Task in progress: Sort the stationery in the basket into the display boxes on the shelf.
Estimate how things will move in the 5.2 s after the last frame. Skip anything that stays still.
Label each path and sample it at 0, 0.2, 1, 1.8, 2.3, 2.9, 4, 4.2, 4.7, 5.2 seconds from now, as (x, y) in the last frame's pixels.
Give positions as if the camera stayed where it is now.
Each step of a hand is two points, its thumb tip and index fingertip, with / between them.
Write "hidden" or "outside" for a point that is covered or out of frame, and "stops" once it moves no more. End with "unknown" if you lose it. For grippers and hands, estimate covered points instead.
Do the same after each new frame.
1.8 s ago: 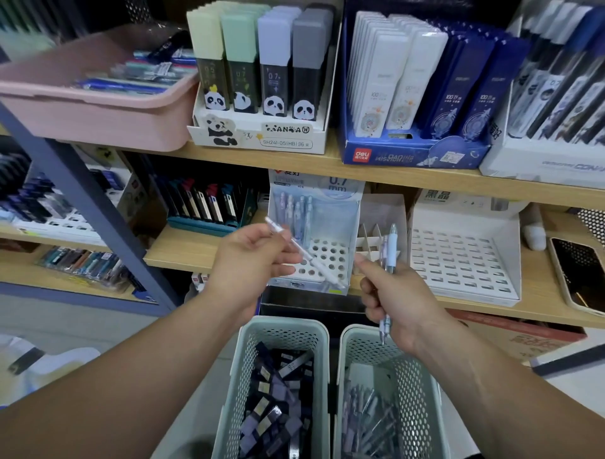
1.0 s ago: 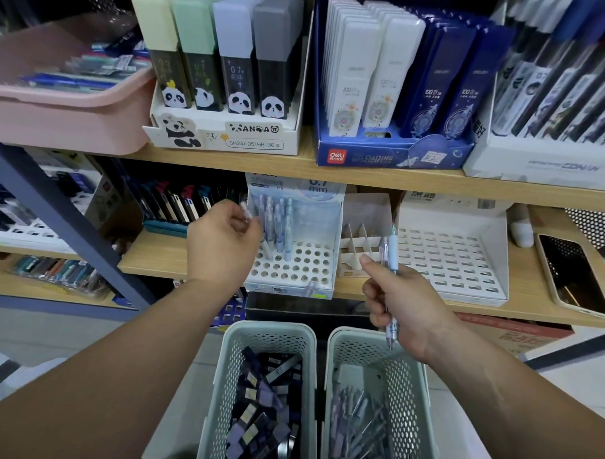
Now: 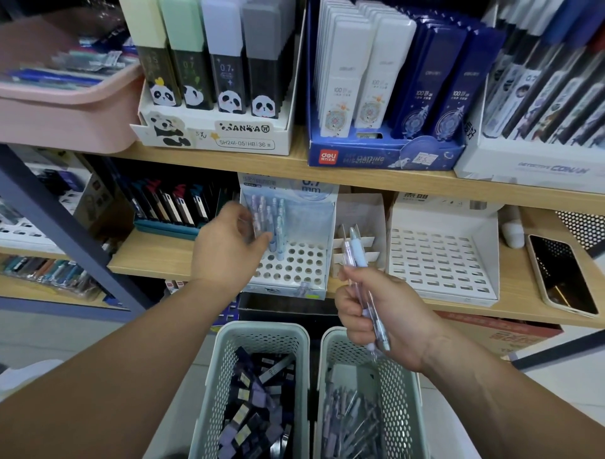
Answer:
lilac mechanical pencil: (358, 292) (361, 296) (245, 243) (244, 224) (253, 229) stops
light blue mechanical pencil: (369, 287) (373, 287) (332, 301) (335, 288) (332, 277) (300, 270) (290, 241) (283, 246) (274, 245) (273, 245)
left hand: (265, 230)/(250, 221) (276, 228)/(264, 229) (223, 218)/(232, 221) (241, 214)/(245, 219) (244, 216)/(248, 202) (239, 248)/(234, 232) (246, 270)/(240, 269) (254, 276)/(243, 271) (259, 286)/(245, 268) (262, 279)/(244, 266)
right hand: (340, 269)/(349, 296) (348, 274)/(355, 290) (321, 272)/(306, 286) (336, 278)/(309, 286) (325, 271)/(310, 265) (324, 283)/(329, 276) (303, 231)/(306, 226) (295, 227)/(299, 226) (282, 233)/(287, 234) (273, 238)/(285, 228)

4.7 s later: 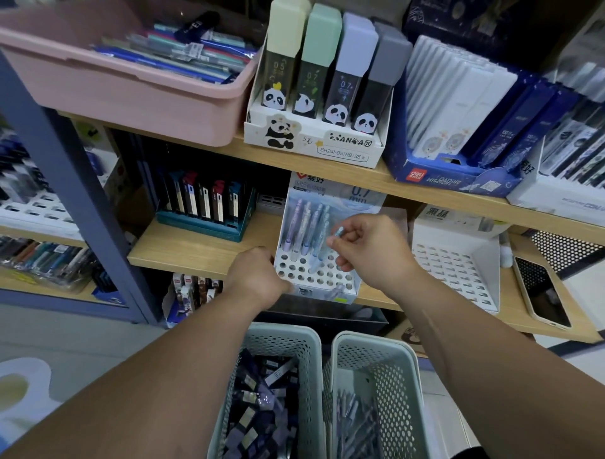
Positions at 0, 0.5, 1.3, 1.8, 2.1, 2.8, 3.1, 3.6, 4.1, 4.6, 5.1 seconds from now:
light blue mechanical pencil: (326, 249) (319, 249) (328, 235) hidden hidden hidden hidden hidden hidden hidden hidden
bunch of pastel mechanical pencils: (356, 424) (356, 424) (356, 424) (356, 424) (356, 424) (362, 431) (359, 432) (355, 436) (351, 443) (357, 446) (362, 446)
left hand: (294, 287)/(279, 269) (295, 281)/(278, 267) (352, 341)/(328, 332) (389, 431)/(370, 398) outside/(347, 405) outside/(350, 395) outside/(341, 392) outside/(338, 413) outside/(343, 423) outside outside/(367, 458)
right hand: (330, 238)/(334, 239) (317, 242)/(326, 233) (413, 362)/(419, 360) (416, 413)/(423, 409) (412, 410)/(422, 420) (414, 411)/(421, 420) (411, 411)/(419, 420) stops

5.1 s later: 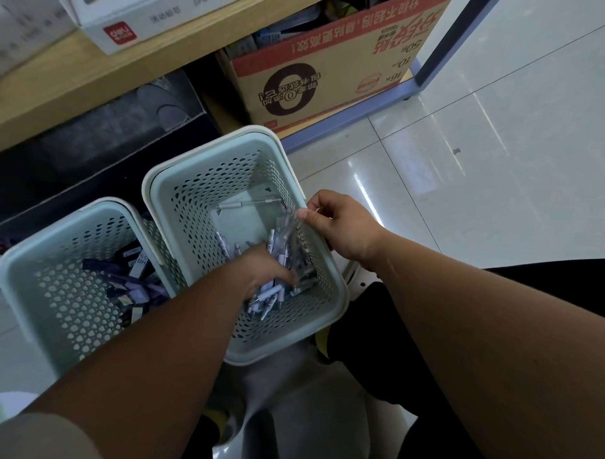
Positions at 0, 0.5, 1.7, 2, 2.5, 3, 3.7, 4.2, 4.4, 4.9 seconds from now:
bunch of pastel mechanical pencils: (272, 267) (272, 261) (192, 249) outside hidden outside outside outside outside outside
left hand: (298, 285)/(284, 272) (288, 271)/(279, 255) (227, 242)/(222, 256) outside/(21, 327) unknown
right hand: (297, 209)/(308, 219) (297, 208)/(309, 219) (203, 195)/(221, 210) outside unknown

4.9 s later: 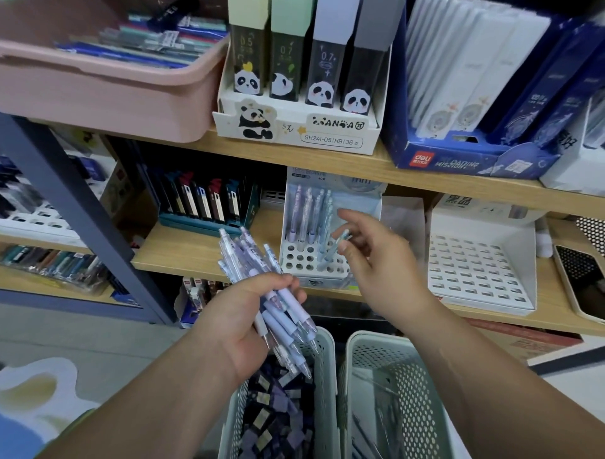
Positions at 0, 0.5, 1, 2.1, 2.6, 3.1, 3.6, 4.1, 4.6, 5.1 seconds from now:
bunch of pastel mechanical pencils: (268, 298) (274, 294) (303, 289) (283, 301) (259, 304) (217, 287) (215, 280) (216, 281) (214, 279) (212, 270)
lilac mechanical pencil: (284, 293) (290, 287) (323, 293) (326, 310) (310, 320) (315, 248) (311, 244) (304, 246) (301, 227) (292, 225)
left hand: (297, 284)/(299, 280) (302, 280)/(307, 282) (342, 287)/(337, 287) (315, 286)/(321, 288) (300, 293)/(295, 295) (259, 279)/(250, 286) (254, 268)/(250, 276) (254, 271)/(251, 277) (252, 268)/(250, 271) (248, 256)/(246, 257)
right hand: (342, 241)/(335, 214) (334, 240)/(334, 217) (320, 315)/(334, 299) (337, 342)/(311, 253) (305, 300)/(304, 249) (314, 241)/(323, 200) (312, 236)/(323, 194) (327, 237)/(318, 221) (305, 221)/(302, 211) (305, 211)/(291, 206)

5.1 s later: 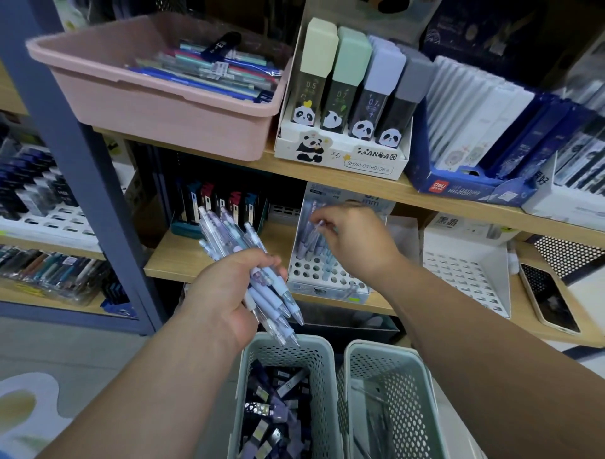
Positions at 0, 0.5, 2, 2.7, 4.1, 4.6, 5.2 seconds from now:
bunch of pastel mechanical pencils: (250, 274) (250, 272) (284, 276) (303, 299) (269, 284) stops
light blue mechanical pencil: hidden hidden (307, 282) (338, 297) (340, 249) (335, 253) (337, 254)
left hand: (281, 263)/(282, 263) (284, 266)/(283, 275) (309, 277)/(311, 264) (337, 312)/(340, 292) (300, 275)/(293, 264) stops
right hand: (324, 225)/(310, 219) (321, 224)/(311, 223) (307, 216)/(307, 222) (324, 272)/(333, 272) (341, 229)/(343, 213) (338, 235)/(330, 221) (333, 227)/(331, 216)

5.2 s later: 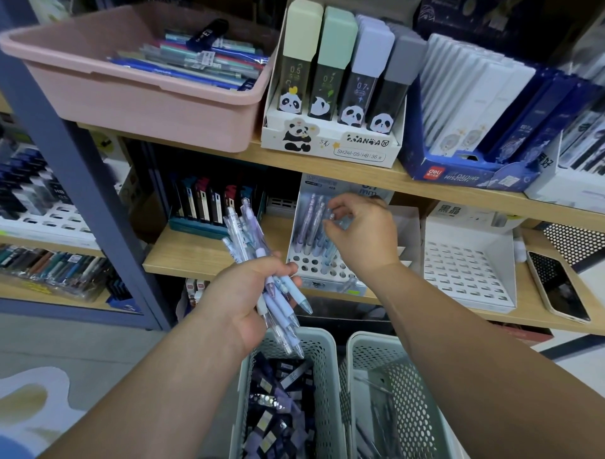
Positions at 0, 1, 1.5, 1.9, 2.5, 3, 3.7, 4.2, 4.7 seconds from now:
bunch of pastel mechanical pencils: (265, 276) (273, 274) (296, 283) (300, 292) (267, 279) (250, 281) (245, 277) (268, 277) (283, 294)
lilac mechanical pencil: hidden (273, 243) (315, 247) (323, 253) (322, 246) (326, 240) (302, 230) (301, 232) hidden
left hand: (297, 271)/(291, 257) (302, 271)/(302, 254) (327, 294)/(332, 273) (326, 301)/(333, 281) (293, 275)/(287, 265) (278, 271)/(279, 267) (276, 267)/(274, 264) (300, 277)/(307, 261) (321, 294)/(314, 279)
right hand: (329, 219)/(327, 207) (326, 222)/(323, 211) (320, 222)/(315, 219) (317, 234)/(322, 233) (328, 217)/(341, 206) (332, 213)/(352, 201) (304, 228)/(309, 218) (304, 211)/(305, 209) (292, 216)/(301, 229)

